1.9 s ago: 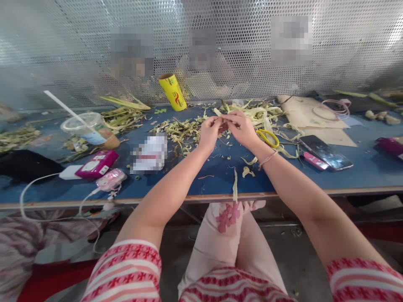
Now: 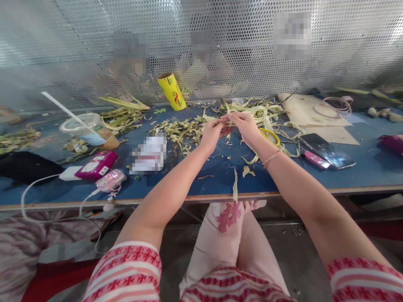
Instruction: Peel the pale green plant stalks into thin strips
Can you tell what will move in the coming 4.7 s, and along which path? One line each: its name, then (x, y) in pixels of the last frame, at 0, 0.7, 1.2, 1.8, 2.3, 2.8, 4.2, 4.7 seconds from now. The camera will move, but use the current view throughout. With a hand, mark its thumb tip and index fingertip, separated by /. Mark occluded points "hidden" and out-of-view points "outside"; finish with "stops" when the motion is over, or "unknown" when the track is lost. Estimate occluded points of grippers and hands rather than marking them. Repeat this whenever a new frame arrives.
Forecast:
pale green plant stalk: (226, 117) (228, 119) (228, 119) (228, 118) (228, 120) (235, 121) (233, 121) (231, 118)
right hand: (225, 112)/(223, 120) (226, 116)/(227, 116) (227, 116)/(229, 115) (226, 115)/(227, 116) (234, 107)/(223, 113) (239, 107)/(226, 115) (229, 117)/(230, 121) (229, 113)/(227, 117)

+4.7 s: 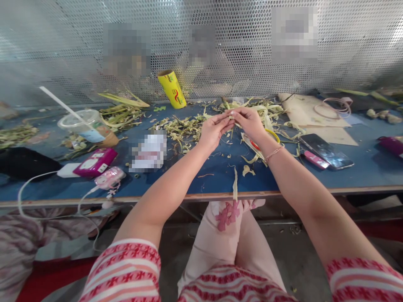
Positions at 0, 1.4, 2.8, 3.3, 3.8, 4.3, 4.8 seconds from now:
left hand: (229, 118)/(231, 113) (230, 118)/(231, 118) (229, 122)/(228, 120) (229, 123)/(227, 122) (230, 124)/(228, 122) (228, 123)/(227, 122) (224, 122)/(221, 120)
right hand: (230, 112)/(228, 116) (230, 110)/(226, 115) (230, 110)/(231, 112) (228, 112)/(232, 116) (227, 112)/(233, 118) (230, 108)/(232, 116) (224, 121)/(229, 116)

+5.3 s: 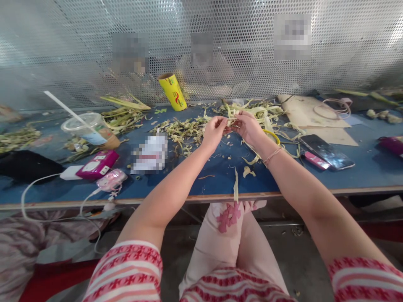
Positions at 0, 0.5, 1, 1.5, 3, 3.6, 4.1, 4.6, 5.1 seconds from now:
right hand: (232, 114)/(237, 117) (242, 102)/(234, 112) (229, 116)/(232, 115) (230, 115)/(233, 115) (227, 120)/(228, 123) (226, 117)/(231, 117) (232, 110)/(232, 113) (226, 118)/(227, 120) (226, 120)/(230, 116)

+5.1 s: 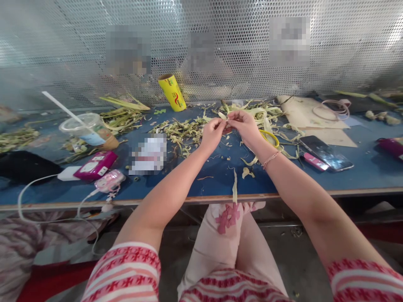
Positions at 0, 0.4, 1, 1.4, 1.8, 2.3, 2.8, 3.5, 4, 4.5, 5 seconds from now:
left hand: (228, 118)/(227, 125) (228, 120)/(227, 126) (228, 123)/(228, 127) (228, 122)/(229, 125) (228, 127)/(229, 125) (233, 128)/(229, 125) (232, 128)/(224, 123) (231, 127)/(225, 123) (226, 121)/(224, 121) (224, 119)/(225, 123) (226, 117)/(225, 123)
right hand: (225, 120)/(229, 117) (227, 116)/(228, 117) (229, 111)/(227, 116) (224, 117)/(225, 122) stops

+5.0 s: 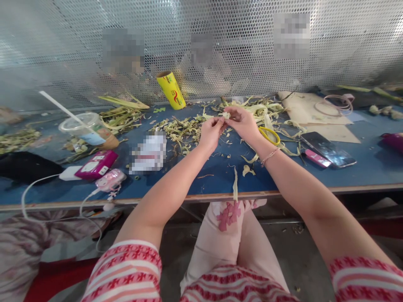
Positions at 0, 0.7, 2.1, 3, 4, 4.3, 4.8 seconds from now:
left hand: (226, 114)/(225, 120) (224, 115)/(224, 120) (227, 120)/(224, 124) (228, 122)/(224, 124) (230, 120)/(226, 125) (231, 121)/(226, 125) (225, 125)/(221, 126)
right hand: (222, 120)/(222, 110) (222, 119)/(224, 117) (224, 116)/(229, 119) (226, 113)/(230, 117) (227, 117)/(232, 117) (227, 116)/(231, 116) (222, 118)/(228, 120)

